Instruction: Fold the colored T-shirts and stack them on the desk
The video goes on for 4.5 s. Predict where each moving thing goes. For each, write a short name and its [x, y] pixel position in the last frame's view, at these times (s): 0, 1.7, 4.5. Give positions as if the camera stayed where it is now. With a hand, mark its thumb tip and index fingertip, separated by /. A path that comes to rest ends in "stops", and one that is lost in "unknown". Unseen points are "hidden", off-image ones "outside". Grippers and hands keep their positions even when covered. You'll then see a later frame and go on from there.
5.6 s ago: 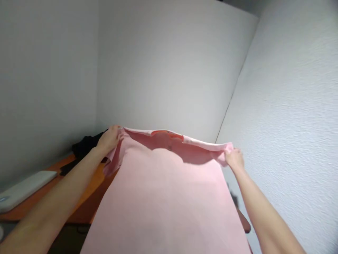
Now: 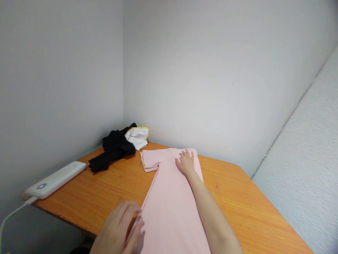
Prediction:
pink T-shirt: [172, 201] [184, 197] hidden

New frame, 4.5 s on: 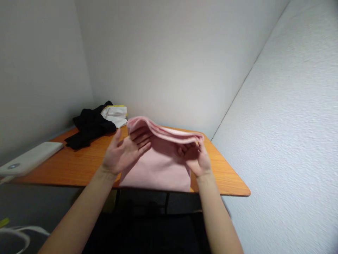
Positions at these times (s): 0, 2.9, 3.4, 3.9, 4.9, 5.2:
black T-shirt with white logo: [92, 128] [85, 130] [115, 164] [131, 183] [148, 176] [156, 178]

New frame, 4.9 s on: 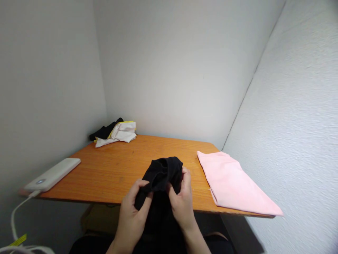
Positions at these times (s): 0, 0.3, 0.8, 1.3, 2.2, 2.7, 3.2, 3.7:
black T-shirt with white logo: [160, 189] [168, 191] [151, 214] [162, 206] [154, 190] [159, 179] [154, 182] [156, 182]
left hand: [153, 189]/[151, 186] [154, 209]/[160, 187] [98, 180]/[104, 164] [96, 155]/[96, 151] [145, 157]/[142, 151] [149, 152]/[146, 146] unknown
right hand: [167, 180]/[178, 169] [156, 206]/[168, 180] [213, 190]/[206, 186] unknown

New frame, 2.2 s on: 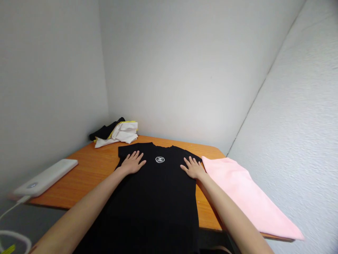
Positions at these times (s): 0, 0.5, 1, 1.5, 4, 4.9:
black T-shirt with white logo: [154, 198] [160, 185] [155, 187] [156, 189] [140, 187] [139, 192]
left hand: [145, 161]/[142, 154] [150, 156]/[147, 149] unknown
right hand: [181, 166]/[185, 159] [182, 162]/[185, 156] [199, 157]/[201, 159] [200, 143]/[200, 145] [136, 160]/[144, 150] [143, 156]/[144, 150]

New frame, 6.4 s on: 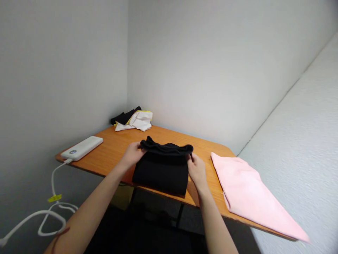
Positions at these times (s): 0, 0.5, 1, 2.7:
black T-shirt with white logo: [164, 167] [163, 164] [209, 165] [221, 160]
left hand: [152, 148]/[150, 145] [163, 156]/[157, 156] [213, 151]/[204, 134] [126, 157]/[119, 149]
right hand: [187, 156]/[184, 161] [178, 171]/[182, 171] [236, 168]/[231, 155] unknown

